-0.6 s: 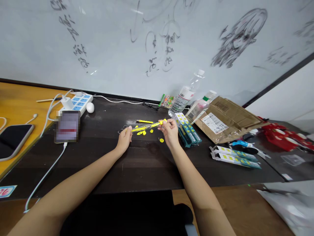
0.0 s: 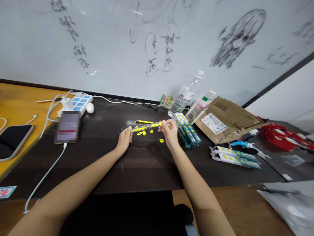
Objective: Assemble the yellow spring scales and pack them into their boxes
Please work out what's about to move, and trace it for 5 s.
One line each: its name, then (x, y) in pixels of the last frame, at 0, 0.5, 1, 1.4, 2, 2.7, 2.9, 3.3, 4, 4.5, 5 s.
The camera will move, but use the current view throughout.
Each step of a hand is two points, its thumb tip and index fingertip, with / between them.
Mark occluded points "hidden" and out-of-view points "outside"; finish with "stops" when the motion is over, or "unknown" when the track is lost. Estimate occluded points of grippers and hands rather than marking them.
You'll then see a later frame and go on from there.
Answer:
left hand: (141, 123)/(140, 132) (141, 123)/(140, 132) (143, 122)/(141, 131) (143, 122)/(141, 132) (142, 122)/(140, 132) (145, 125)/(143, 132) (144, 124)/(142, 132) (143, 123)/(142, 131) (147, 124)/(145, 134) (148, 125)/(148, 134) (145, 124)/(144, 133)
right hand: (172, 118)/(175, 120) (172, 118)/(175, 120) (174, 118)/(173, 116) (173, 118)/(173, 115) (173, 119)/(174, 114) (173, 117)/(173, 122) (173, 117)/(171, 120) (171, 120)/(173, 121) (173, 118)/(174, 122) (174, 118)/(177, 123) (173, 117)/(172, 120)

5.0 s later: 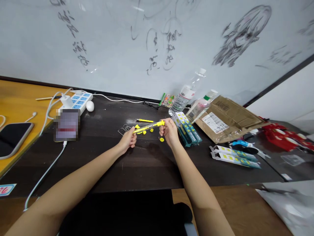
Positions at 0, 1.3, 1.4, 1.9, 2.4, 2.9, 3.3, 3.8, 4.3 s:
yellow spring scale with clear tube: (149, 127) (139, 122) (140, 122) (141, 124) (141, 127) stops
small yellow plastic cap: (144, 132) hidden hidden (157, 124) stops
left hand: (145, 123)/(144, 131) (136, 120)/(135, 128) stops
right hand: (174, 116)/(173, 119) (153, 130)/(156, 128) (153, 130)/(155, 130) (167, 124)/(166, 122) (167, 125)/(165, 124) (167, 123)/(166, 120) (168, 123)/(168, 121) stops

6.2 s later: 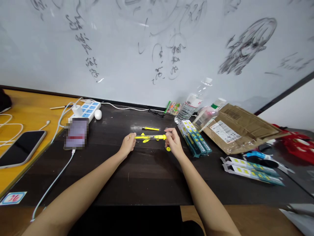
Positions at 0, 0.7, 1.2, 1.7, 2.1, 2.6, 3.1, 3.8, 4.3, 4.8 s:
left hand: (146, 129)/(143, 135) (144, 128)/(141, 134) (144, 128)/(140, 134) (145, 129)/(142, 134) (145, 129)/(142, 134) (145, 128)/(141, 134) (145, 129)/(142, 135) (146, 128)/(143, 136) (151, 129)/(147, 136) (153, 136)/(149, 133)
right hand: (175, 129)/(174, 128) (173, 131)/(173, 129) (173, 132)/(172, 128) (176, 128)/(174, 131) (174, 130)/(175, 134) (176, 129)/(175, 132) (175, 129)/(175, 135) (175, 129)/(174, 127) stops

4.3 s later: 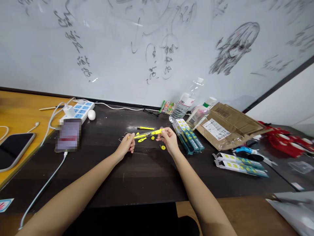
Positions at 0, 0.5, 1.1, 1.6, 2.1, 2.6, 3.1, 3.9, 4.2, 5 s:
left hand: (146, 129)/(142, 136) (149, 136)/(144, 133) (150, 138)/(147, 137) (149, 137)/(148, 140) (151, 139)/(149, 143) stops
right hand: (171, 127)/(170, 127) (171, 127)/(171, 127) (173, 126)/(173, 125) (173, 126)/(171, 125) (172, 126)/(171, 125) (174, 126)/(172, 124) (176, 125)/(174, 123) stops

